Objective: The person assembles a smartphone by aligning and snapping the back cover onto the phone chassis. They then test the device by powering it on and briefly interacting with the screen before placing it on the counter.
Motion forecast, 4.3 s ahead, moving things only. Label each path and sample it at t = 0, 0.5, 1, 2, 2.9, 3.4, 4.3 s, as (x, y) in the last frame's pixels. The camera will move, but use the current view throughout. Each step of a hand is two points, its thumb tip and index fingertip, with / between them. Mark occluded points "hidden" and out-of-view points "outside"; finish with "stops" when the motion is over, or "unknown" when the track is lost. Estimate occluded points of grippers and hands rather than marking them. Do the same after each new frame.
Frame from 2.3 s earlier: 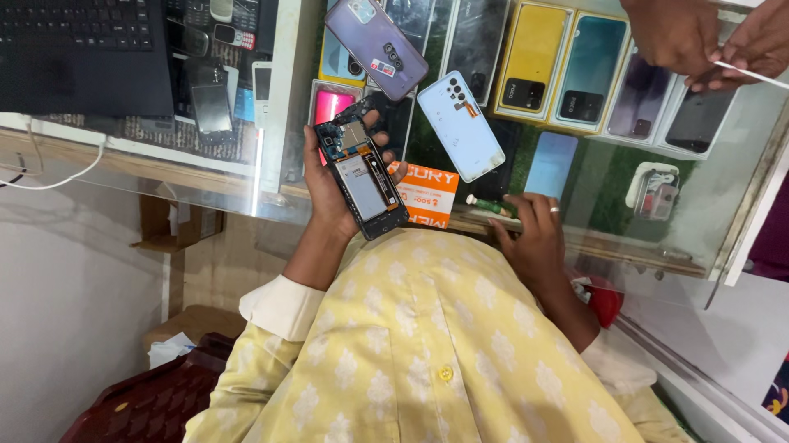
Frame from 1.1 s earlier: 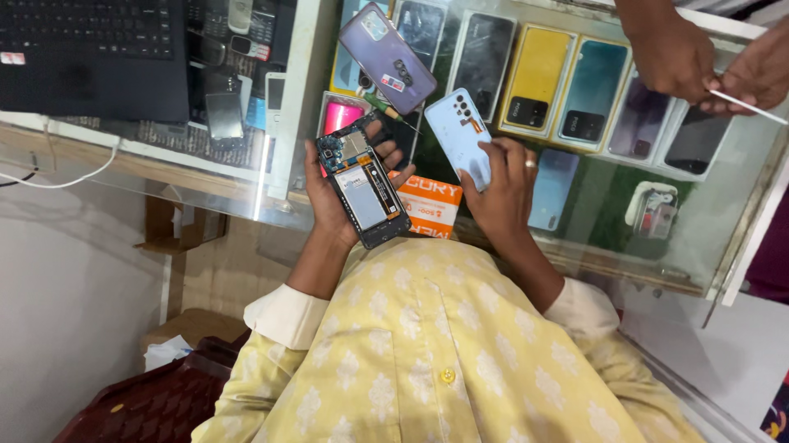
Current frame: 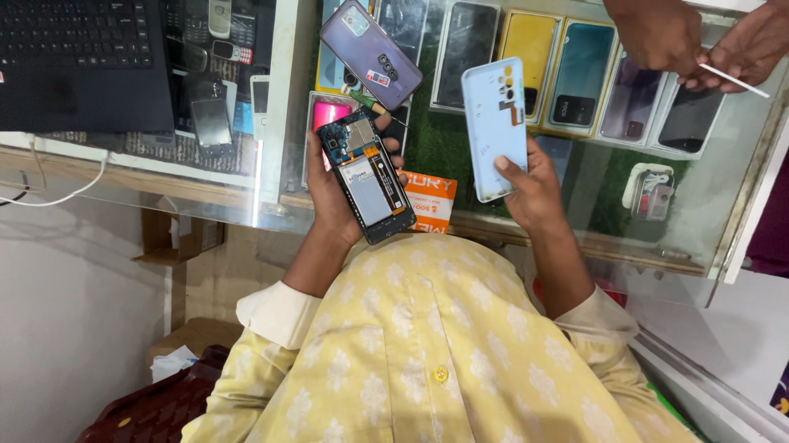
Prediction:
opened black smartphone chassis: (366, 176) (374, 170) (395, 163) (443, 192) (409, 189) (414, 172) (438, 184)
light blue phone back cover: (496, 128) (536, 106) (534, 164) (476, 190) (449, 198) (457, 202) (487, 229)
left hand: (303, 130)/(384, 117) (312, 121)/(395, 110) (333, 109)/(420, 96) (418, 152)/(459, 147) (421, 195)/(425, 172) (430, 202)/(433, 187) (441, 214)/(461, 163)
right hand: (498, 156)/(498, 132) (576, 133)/(501, 105) (558, 219)/(489, 159) (449, 246)/(507, 136) (436, 256)/(483, 149) (449, 239)/(480, 197) (476, 260)/(467, 223)

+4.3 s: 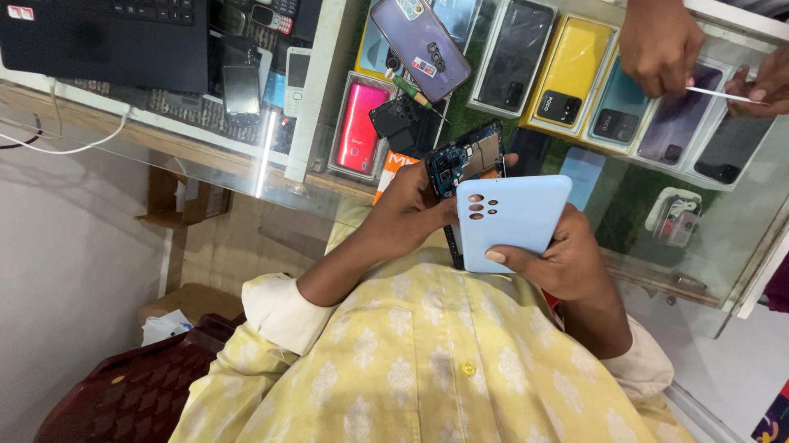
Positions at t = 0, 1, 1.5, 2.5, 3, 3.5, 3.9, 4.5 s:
opened black smartphone chassis: (470, 172) (462, 177) (464, 179) (501, 171) (483, 213) (489, 244) (489, 243) (496, 234)
light blue phone back cover: (509, 221) (507, 226) (505, 228) (509, 230) (494, 273) (483, 336) (483, 332) (489, 327)
left hand: (469, 201)/(495, 154) (459, 203)/(481, 155) (459, 206)/(480, 169) (463, 186)/(476, 183) (452, 234)/(461, 184) (456, 273)/(474, 232) (462, 268)/(455, 231) (461, 280)/(459, 267)
right hand: (493, 250)/(489, 214) (494, 254)/(483, 218) (494, 256)/(485, 217) (496, 261)/(491, 216) (486, 294)/(481, 257) (470, 332)/(464, 282) (475, 320)/(462, 283) (480, 317)/(466, 285)

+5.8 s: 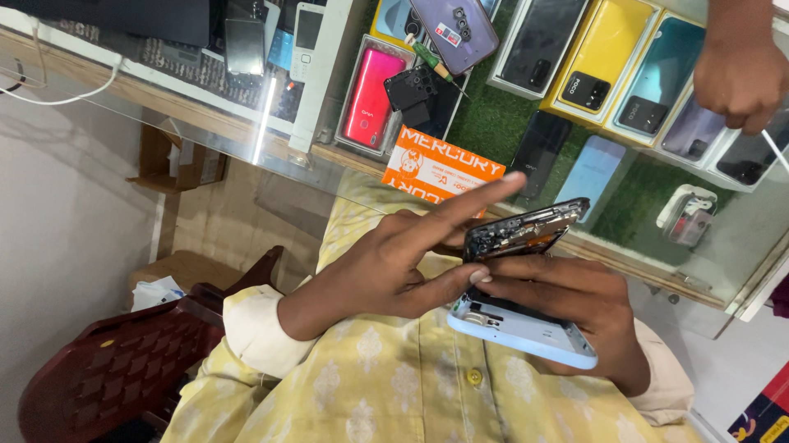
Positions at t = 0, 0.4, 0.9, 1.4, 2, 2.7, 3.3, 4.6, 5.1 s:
opened black smartphone chassis: (524, 239) (525, 240) (526, 240) (526, 241) (526, 235) (527, 242) (525, 240) (525, 240) (518, 223)
light blue phone back cover: (521, 330) (522, 336) (531, 338) (534, 338) (535, 335) (539, 336) (536, 331) (541, 334) (543, 298)
left hand: (477, 272)/(501, 184) (480, 270)/(509, 211) (483, 268)/(514, 211) (483, 270)/(518, 207) (481, 273)/(518, 208) (478, 269)/(525, 211) (477, 268)/(515, 221) (479, 269)/(521, 218) (476, 249)/(503, 202)
right hand: (494, 317)/(485, 275) (494, 331)/(486, 279) (494, 324)/(490, 278) (493, 323)/(493, 279) (501, 321)/(491, 281) (503, 315)/(494, 278) (500, 313)/(492, 277) (509, 318)/(495, 280) (497, 303)/(524, 243)

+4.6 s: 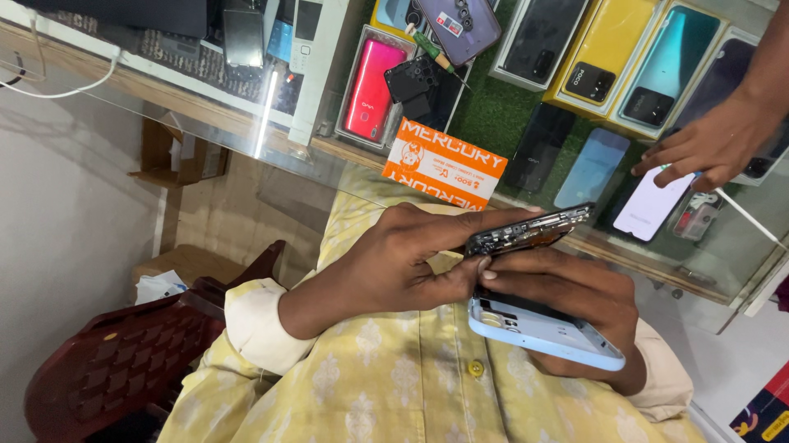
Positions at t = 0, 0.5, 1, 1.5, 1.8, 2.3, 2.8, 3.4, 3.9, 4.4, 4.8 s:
opened black smartphone chassis: (528, 235) (520, 217) (468, 154) (465, 152) (463, 136) (456, 144) (461, 140) (434, 139) (409, 149) (424, 148) (478, 150)
light blue phone back cover: (544, 330) (545, 294) (506, 189) (493, 169) (491, 164) (487, 167) (492, 173) (471, 166) (449, 180) (453, 186) (506, 186)
left hand: (480, 264)/(522, 213) (477, 244)/(504, 197) (460, 191)/(479, 167) (470, 175)/(459, 140) (475, 184)/(473, 171) (469, 194)/(465, 189) (470, 198)/(466, 193) (441, 182)/(439, 184) (415, 179)/(417, 181) (423, 197)/(422, 194) (476, 198)/(472, 199)
right hand: (512, 314)/(497, 276) (499, 299)/(526, 238) (457, 250)/(569, 132) (460, 219)/(533, 101) (471, 214)/(536, 99) (460, 218)/(540, 101) (458, 221)/(540, 112) (422, 225)/(537, 119) (414, 220)/(503, 130) (390, 232)/(512, 146) (454, 233)/(571, 141)

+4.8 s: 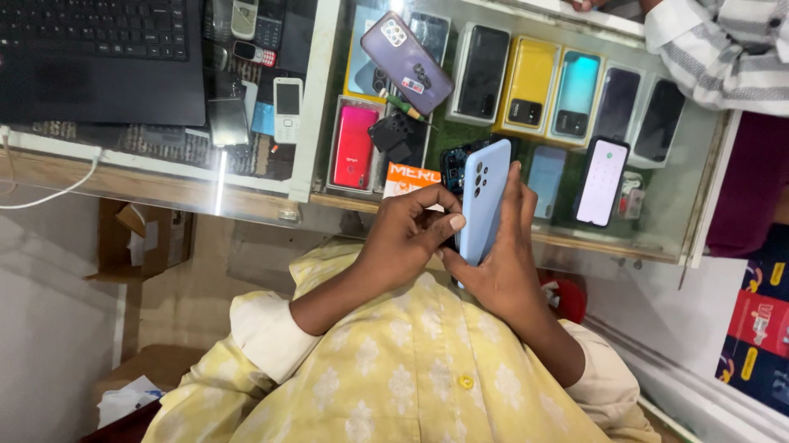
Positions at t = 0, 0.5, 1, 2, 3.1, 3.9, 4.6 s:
opened black smartphone chassis: (455, 181) (487, 172) (487, 168) (487, 179) (510, 196) (526, 185) (509, 211)
light blue phone back cover: (483, 204) (516, 197) (515, 190) (512, 204) (525, 198) hidden hidden
orange and white Mercury box: (417, 182) (417, 182) (417, 182) (417, 182) (417, 182) (417, 182) (427, 197)
left hand: (462, 218)/(459, 220) (498, 215)/(493, 213) (497, 211)/(491, 211) (493, 227)/(485, 223) (527, 238)/(519, 190) (480, 189)/(473, 150) (413, 230)/(422, 196)
right hand: (448, 252)/(524, 161) (479, 244)/(555, 150) (480, 239)/(549, 145) (476, 254)/(546, 160) (492, 239)/(521, 153) (574, 205)/(508, 163) (533, 218)/(497, 186)

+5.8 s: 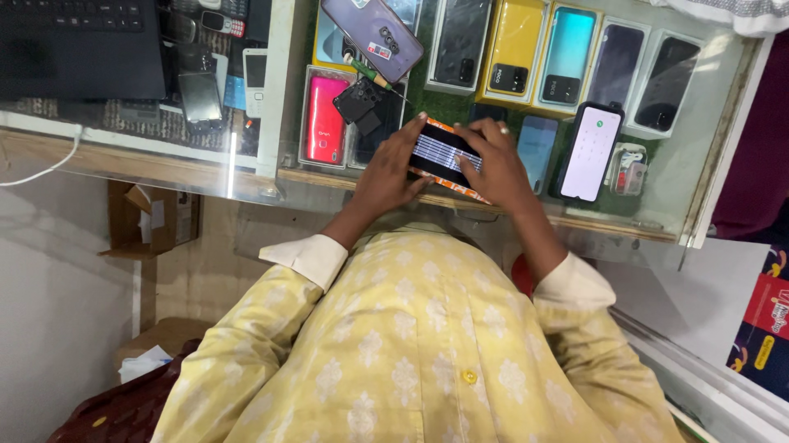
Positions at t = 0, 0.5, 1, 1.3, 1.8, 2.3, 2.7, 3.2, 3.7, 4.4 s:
opened black smartphone chassis: (449, 155) (459, 163) (467, 163) (470, 164) (457, 153) stops
orange and white Mercury box: (449, 165) (460, 168) (465, 168) (470, 162) (456, 158) stops
black smartphone with dialer screen: (590, 153) (590, 153) (590, 153) (590, 153) (590, 153) (590, 153) (596, 143) (585, 163) (572, 170) (271, 138)
left hand: (432, 181)/(423, 116) (433, 182)/(426, 122) (440, 186)/(438, 128) (441, 189)/(440, 132) (430, 176)/(426, 124) (423, 166)/(412, 112) (419, 165)/(410, 111) (420, 168)/(412, 113) (407, 151)/(410, 131) (239, 149)/(251, 144)
right hand: (462, 159)/(461, 126) (532, 307)/(562, 322) (384, 367)/(413, 358) (433, 214)/(455, 191) (464, 186)/(508, 138) (550, 174)/(624, 162) (558, 154)/(628, 132) (560, 200)/(621, 152) (555, 215)/(593, 172) (408, 173)/(411, 117)

